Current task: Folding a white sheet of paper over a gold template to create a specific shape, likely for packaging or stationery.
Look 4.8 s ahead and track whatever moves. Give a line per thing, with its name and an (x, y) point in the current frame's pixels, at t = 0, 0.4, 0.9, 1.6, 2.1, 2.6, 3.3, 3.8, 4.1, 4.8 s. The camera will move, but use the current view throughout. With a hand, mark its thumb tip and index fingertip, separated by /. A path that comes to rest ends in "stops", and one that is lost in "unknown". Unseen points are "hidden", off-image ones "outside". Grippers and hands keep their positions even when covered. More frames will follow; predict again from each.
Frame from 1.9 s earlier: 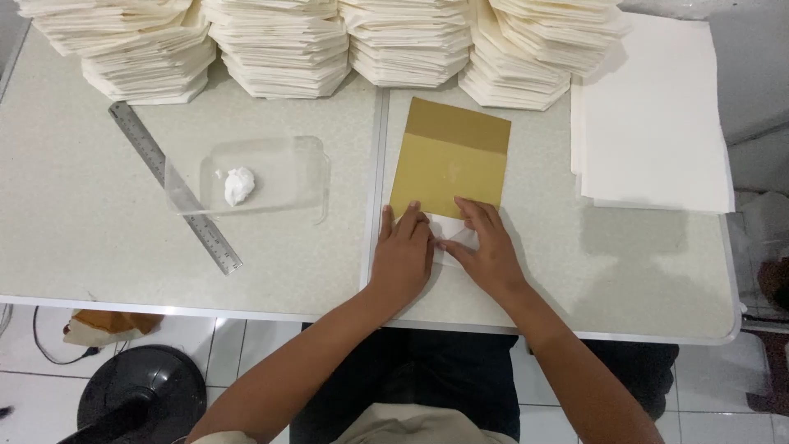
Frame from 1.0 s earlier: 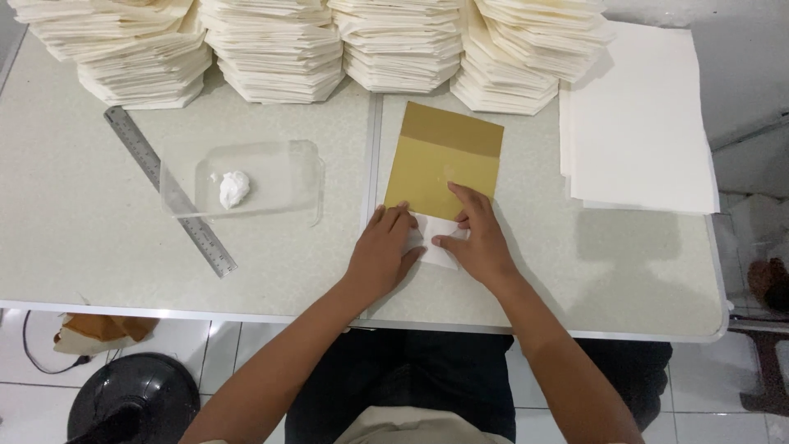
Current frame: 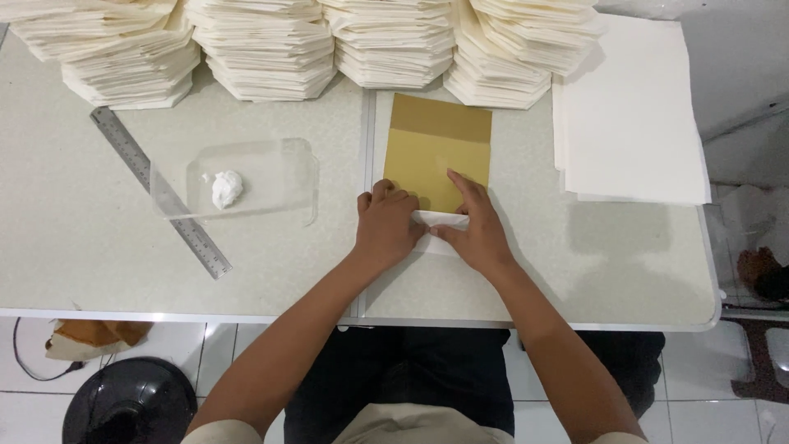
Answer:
gold folding template: (438, 164) (436, 168) (441, 180) (447, 182) (454, 196) (458, 208) (482, 153) (512, 148) (501, 152) (441, 224)
folded white paper bag: (435, 233) (434, 239) (440, 256) (427, 256) (442, 269) (434, 286) (397, 172) (391, 160) (383, 170) (381, 117)
left hand: (421, 228)/(416, 215) (418, 231)/(416, 223) (419, 266)/(426, 250) (422, 261)/(429, 204) (423, 274)/(429, 205) (443, 273)/(433, 202) (386, 185)/(388, 188) (335, 173)/(336, 173) (326, 157)/(327, 187) (291, 134)/(280, 146)
right hand: (434, 229)/(449, 173) (446, 230)/(454, 177) (463, 267)/(462, 204) (434, 256)/(456, 187) (453, 235)/(485, 140) (476, 149)/(512, 101) (564, 130)/(621, 120) (597, 133)/(647, 128) (586, 131)/(636, 122) (489, 151)/(528, 113)

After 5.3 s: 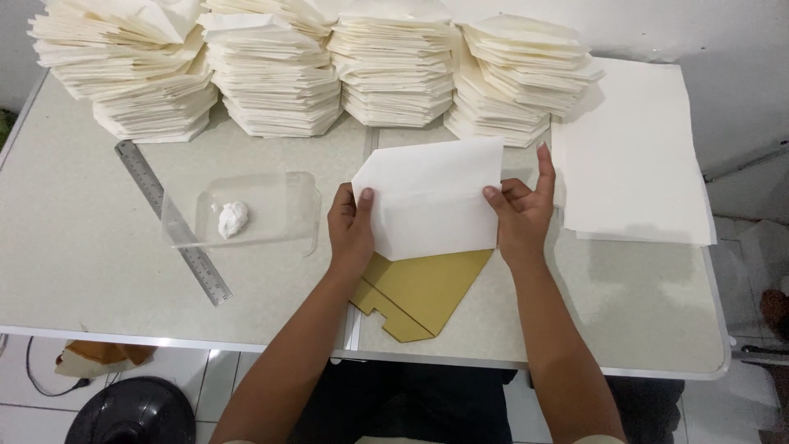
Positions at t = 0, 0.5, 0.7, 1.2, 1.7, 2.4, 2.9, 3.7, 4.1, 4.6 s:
folded white paper bag: (430, 199) (414, 172) (411, 160) (427, 143) (447, 127) (442, 135) (490, 97) (526, 23) (540, 27) (540, 27)
left hand: (362, 189)/(370, 195) (368, 181)/(366, 180) (358, 178)/(359, 176) (375, 190)/(384, 190) (370, 185)/(388, 175) (386, 192)/(395, 203) (399, 197)/(405, 208) (402, 202)/(404, 212) (410, 208)/(410, 213) (419, 222)/(420, 215)
right hand: (489, 190)/(545, 149) (486, 192)/(541, 150) (469, 201)/(521, 157) (445, 202)/(537, 174) (451, 202)/(528, 166) (465, 194)/(528, 165) (503, 172)/(577, 147) (598, 9)/(664, 5) (605, 36)/(666, 6) (589, 185)/(667, 146)

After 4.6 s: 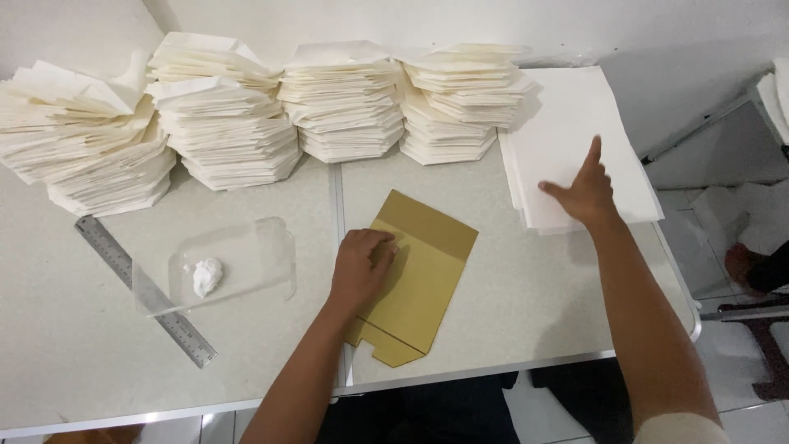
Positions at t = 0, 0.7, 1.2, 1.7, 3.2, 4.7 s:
left hand: (393, 246)/(393, 238) (393, 244)/(393, 236) (395, 240)/(396, 234) (397, 241)/(397, 234) (393, 237)/(395, 230) (388, 258)/(399, 222)
right hand: (542, 185)/(600, 139) (576, 83)/(597, 80) (534, 50)/(499, 46) (533, 58)/(499, 49) (574, 136)/(607, 116) (673, 156)/(707, 131)

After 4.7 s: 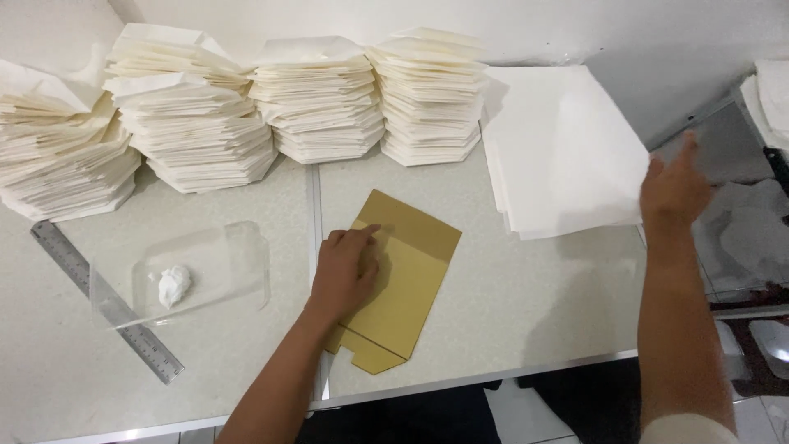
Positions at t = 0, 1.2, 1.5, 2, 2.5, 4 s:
gold folding template: (393, 279) (388, 284) (318, 279) (273, 303) (327, 313) (379, 270)
flat white paper sheet: (568, 148) (603, 218) (563, 247) (450, 288) (417, 299) (395, 365)
left hand: (366, 264)/(378, 226) (371, 268)/(336, 255) (266, 274)/(257, 272) (182, 308)/(189, 303) (259, 298)/(267, 287) (328, 268)/(310, 236)
right hand: (658, 158)/(693, 133) (732, 178)/(762, 144) (662, 206)/(681, 161) (518, 204)/(520, 174) (442, 210)/(441, 176) (451, 270)/(469, 225)

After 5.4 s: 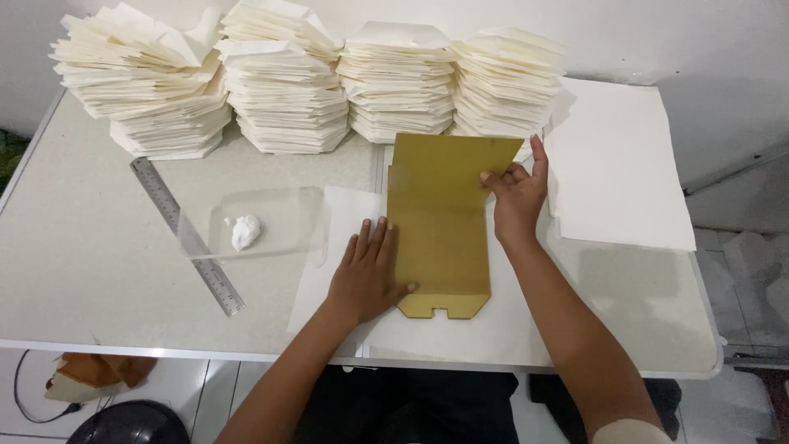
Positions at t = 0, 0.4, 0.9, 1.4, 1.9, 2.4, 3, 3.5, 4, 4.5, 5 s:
gold folding template: (441, 227) (442, 224) (441, 213) (439, 209) (436, 208) (433, 208) (439, 210) stops
flat white paper sheet: (411, 328) (423, 329) (428, 331) (438, 321) stops
left hand: (415, 284)/(393, 230) (423, 284)/(407, 238) (411, 277)/(407, 239) (406, 271)/(406, 233) (397, 248)/(395, 213) (396, 245)/(386, 191) (386, 197)/(390, 189) (384, 195)/(389, 189) (390, 193)/(395, 192) stops
right hand: (484, 178)/(534, 139) (486, 177)/(550, 143) (497, 228)/(534, 195) (491, 248)/(520, 202) (486, 262)/(505, 204) (487, 261)/(495, 210) (499, 258)/(504, 211) (498, 257)/(511, 209) (499, 258)/(512, 208) (498, 258)/(511, 209) (497, 259)/(500, 216)

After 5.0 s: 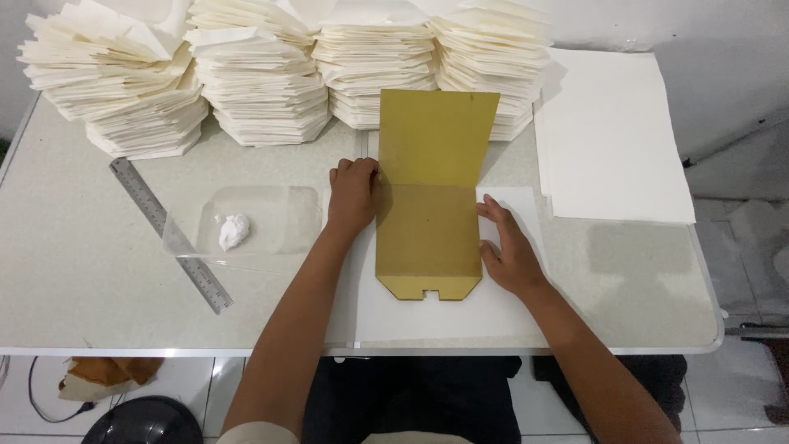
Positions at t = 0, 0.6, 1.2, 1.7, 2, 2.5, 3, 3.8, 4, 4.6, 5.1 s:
gold folding template: (429, 195) (427, 195) (426, 180) stops
left hand: (376, 179)/(378, 177) (374, 185)/(376, 173) (373, 170)/(376, 156) (406, 241)/(385, 202) (409, 242)/(385, 199) (404, 251)/(384, 199) (403, 260)/(386, 202) stops
right hand: (485, 242)/(486, 198) (476, 240)/(472, 203) (471, 229)/(463, 195) (471, 226)/(464, 196) (471, 226)/(464, 196) (476, 226)/(474, 189) (477, 225)/(493, 181) (477, 225)/(492, 176) (477, 225)/(491, 177) (476, 225)/(491, 177) (480, 223)/(499, 175)

